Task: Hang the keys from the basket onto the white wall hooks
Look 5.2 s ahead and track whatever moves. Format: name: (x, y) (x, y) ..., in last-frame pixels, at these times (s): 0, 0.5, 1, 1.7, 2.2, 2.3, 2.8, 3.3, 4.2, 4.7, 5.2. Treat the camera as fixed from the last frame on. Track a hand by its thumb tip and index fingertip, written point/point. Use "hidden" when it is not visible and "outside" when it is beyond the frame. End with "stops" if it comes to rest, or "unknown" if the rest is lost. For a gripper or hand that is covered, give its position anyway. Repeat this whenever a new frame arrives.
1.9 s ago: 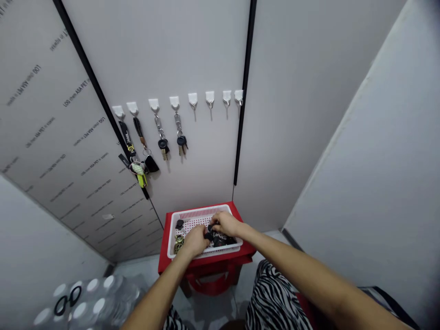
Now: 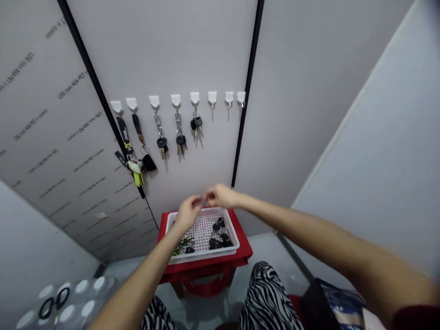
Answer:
small bunch of black keys: (214, 244) (213, 242) (208, 213) (213, 122) stops
black and silver key bunch: (218, 225) (218, 225) (218, 225) (218, 225) (218, 225) (218, 225) (218, 225) (214, 208) (229, 112) (227, 122) (227, 122)
left hand: (200, 206)/(203, 198) (208, 246)/(211, 242) (207, 219)/(204, 208) (213, 135)/(210, 120) (209, 136)/(205, 123) (208, 149)/(205, 137) (207, 228)/(209, 219) (211, 215)/(213, 207) (231, 121)/(230, 107) (215, 199)/(219, 193) (217, 246)/(220, 240)
right hand: (210, 200)/(205, 199) (217, 241)/(214, 242) (211, 206)/(210, 210) (219, 109)/(218, 111) (218, 109)/(216, 110) (224, 118)/(222, 115) (222, 222)/(222, 221) (217, 203)/(215, 205) (236, 98)/(233, 102) (227, 184)/(220, 183) (232, 243)/(228, 241)

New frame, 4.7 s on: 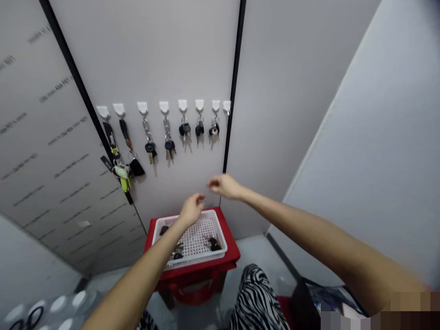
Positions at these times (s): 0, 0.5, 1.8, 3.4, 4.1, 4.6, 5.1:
lanyard keys with neon green tag: (120, 167) (120, 167) (120, 167) (108, 155) (110, 148) (90, 141) (167, 234)
strap keychain with black fob: (133, 157) (133, 157) (133, 157) (133, 157) (112, 133) (92, 134) (182, 211)
black and brass keys on metal clip: (150, 144) (150, 144) (150, 144) (150, 144) (134, 106) (162, 170) hidden
black keys with long silver key: (214, 244) (211, 247) (229, 117) (224, 126) stops
left hand: (203, 205)/(206, 199) (204, 253)/(208, 247) (222, 151)/(222, 141) (125, 157)/(109, 149) (94, 102)/(98, 108) (76, 95)/(88, 113) (183, 206)/(182, 208)
right hand: (214, 190)/(207, 189) (219, 250)/(216, 248) (235, 111)/(232, 109) (148, 159)/(149, 152) (133, 91)/(135, 103) (157, 160)/(163, 165) (190, 182)/(189, 183)

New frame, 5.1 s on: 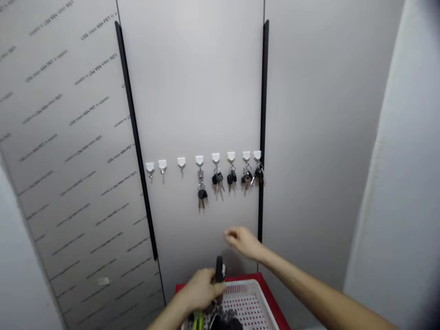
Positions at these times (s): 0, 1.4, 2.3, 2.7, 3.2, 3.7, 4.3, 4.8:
lanyard keys with neon green tag: (201, 317) (218, 312) stops
strap keychain with black fob: (219, 280) hidden hidden hidden hidden hidden outside outside
black keys on metal clip: (201, 192) (212, 216) hidden hidden hidden hidden hidden hidden
small bunch of black keys: (217, 179) (221, 167) hidden hidden hidden hidden hidden hidden
small bunch of black keys: (232, 177) (232, 177) (232, 177) (235, 170) (237, 253) hidden hidden hidden
black and silver key bunch: (246, 178) (246, 178) (246, 178) (253, 169) (248, 254) (249, 283) (250, 328) hidden
black keys with long silver key: (258, 173) (258, 173) (258, 173) (258, 173) (258, 173) (262, 173) (247, 268) outside
left hand: (223, 275)/(220, 276) (214, 211)/(216, 208) (237, 213)/(230, 204) (239, 176)/(239, 178) (240, 260)/(245, 260) (230, 286)/(232, 274) (217, 308)/(217, 301) (202, 208)/(210, 237)
right hand: (228, 239)/(226, 240) (227, 162)/(224, 165) (253, 204)/(248, 196) (254, 170)/(253, 164) (252, 256)/(245, 256) (266, 173)/(266, 173) (251, 254)/(250, 257) (234, 201)/(234, 229)

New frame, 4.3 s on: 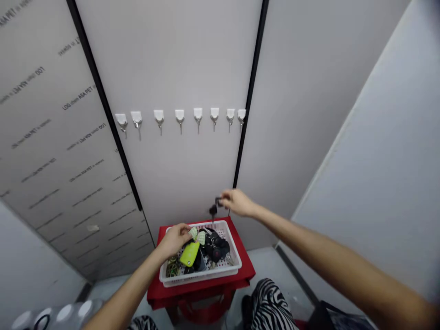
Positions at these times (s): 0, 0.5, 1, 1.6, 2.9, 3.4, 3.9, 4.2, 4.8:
lanyard keys with neon green tag: (192, 248) (192, 248) (192, 248) (191, 248) (175, 227) (151, 215) (133, 177) stops
black keys with long silver key: (215, 207) (222, 252) (222, 252) hidden hidden hidden hidden hidden hidden
left hand: (191, 236)/(192, 232) (177, 158)/(183, 183) (178, 164)/(183, 191) (189, 245)/(190, 246) (170, 208)/(173, 209) (144, 186)/(146, 186) (105, 140)/(115, 145) (121, 146)/(127, 151) (164, 234)/(168, 229)
right hand: (222, 199)/(221, 202) (209, 153)/(207, 177) (205, 160)/(204, 184) (196, 230)/(199, 236) (175, 198)/(173, 203) (138, 173)/(139, 175) (116, 129)/(117, 132) (122, 137)/(124, 139) (186, 222)/(184, 223)

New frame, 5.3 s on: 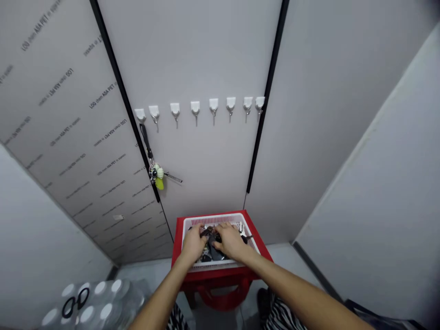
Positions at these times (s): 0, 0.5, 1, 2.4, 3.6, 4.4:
strap keychain with black fob: (214, 244) (204, 213) (177, 177) (165, 158) stops
black and brass keys on metal clip: hidden hidden hidden (215, 234) (206, 228) (181, 155)
left hand: (203, 237)/(206, 226) (202, 206)/(202, 200) (168, 141)/(162, 140) (201, 228)/(203, 224) (200, 226)/(200, 218) (181, 150)/(182, 147)
right hand: (214, 242)/(214, 233) (206, 215)/(204, 215) (170, 151)/(170, 156) (216, 222)/(213, 222) (212, 228)/(209, 231) (180, 146)/(178, 144)

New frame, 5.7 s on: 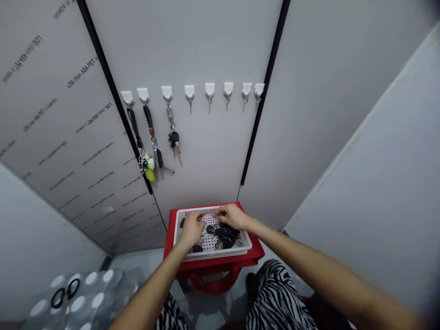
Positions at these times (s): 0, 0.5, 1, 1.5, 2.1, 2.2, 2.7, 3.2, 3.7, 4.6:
black keys on metal clip: hidden hidden hidden hidden (217, 228) (219, 228) (205, 211) (199, 207) (202, 202) (188, 166)
left hand: (202, 222)/(205, 214) (204, 227)/(207, 225) (194, 223)/(196, 221) (196, 220)/(198, 211) (216, 233)/(217, 223) (217, 235)/(219, 225) (202, 212)/(202, 206) (193, 206)/(194, 203) (205, 210)/(202, 209) (193, 155)/(204, 155)
right hand: (219, 219)/(215, 219) (224, 222)/(223, 223) (230, 245)/(220, 230) (216, 205)/(213, 205) (227, 226)/(222, 225) (225, 233)/(222, 227) (212, 222)/(207, 209) (203, 212)/(201, 205) (201, 199)/(201, 202) (188, 152)/(186, 152)

